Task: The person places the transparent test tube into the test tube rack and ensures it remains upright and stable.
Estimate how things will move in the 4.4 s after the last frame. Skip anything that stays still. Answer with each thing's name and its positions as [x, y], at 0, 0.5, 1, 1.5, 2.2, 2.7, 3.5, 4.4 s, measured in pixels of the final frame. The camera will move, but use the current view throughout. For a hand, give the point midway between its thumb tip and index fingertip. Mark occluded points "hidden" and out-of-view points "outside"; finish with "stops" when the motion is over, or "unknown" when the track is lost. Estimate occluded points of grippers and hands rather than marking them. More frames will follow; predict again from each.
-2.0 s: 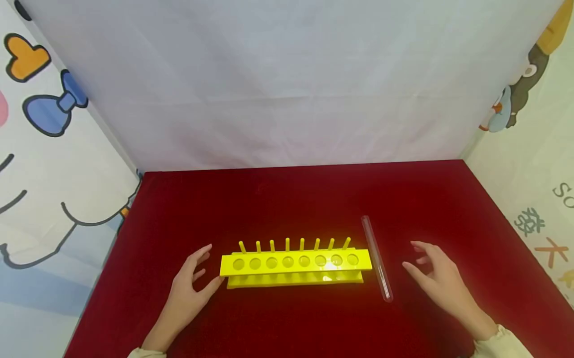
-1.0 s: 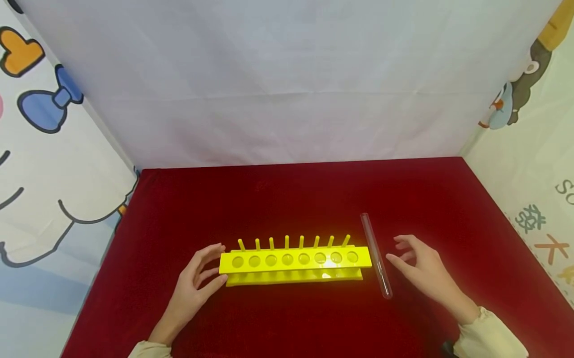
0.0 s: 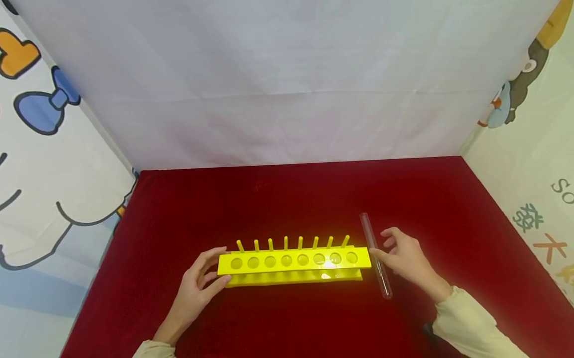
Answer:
transparent test tube: [376, 256] [376, 256] [376, 255] [376, 256] [383, 252] [385, 249] [387, 247] [390, 242]
right hand: [366, 239] [364, 238] [362, 237] [362, 239] [368, 237] [372, 235] [375, 234] [378, 231]

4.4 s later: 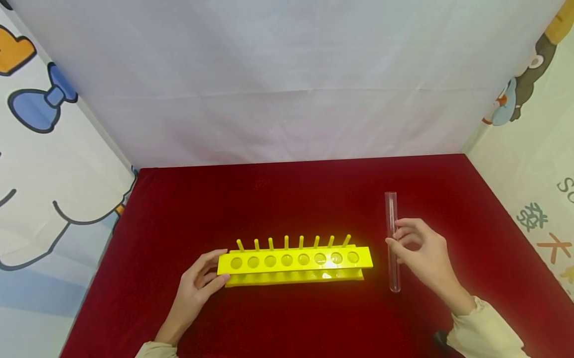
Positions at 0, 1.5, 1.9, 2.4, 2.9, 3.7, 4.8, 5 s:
transparent test tube: [393, 243] [396, 234] [398, 231] [401, 229] [402, 229] [395, 228] [377, 222] [375, 223]
right hand: [381, 231] [386, 229] [388, 228] [391, 228] [392, 227] [384, 227] [367, 223] [366, 225]

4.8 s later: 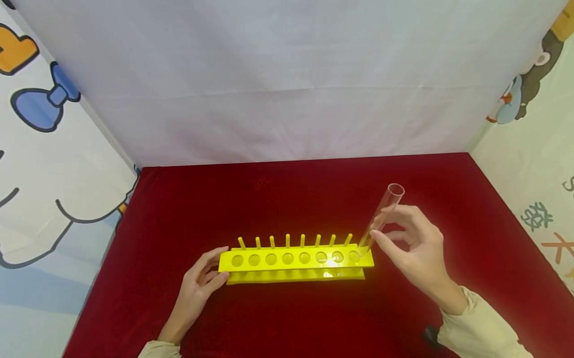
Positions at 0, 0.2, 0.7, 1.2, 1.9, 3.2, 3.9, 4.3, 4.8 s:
transparent test tube: [378, 222] [376, 223] [372, 225] [368, 230] [365, 235] [364, 240] [364, 243] [362, 245] [359, 248]
right hand: [369, 223] [367, 224] [363, 224] [359, 228] [358, 234] [357, 238] [357, 242] [356, 242] [353, 245]

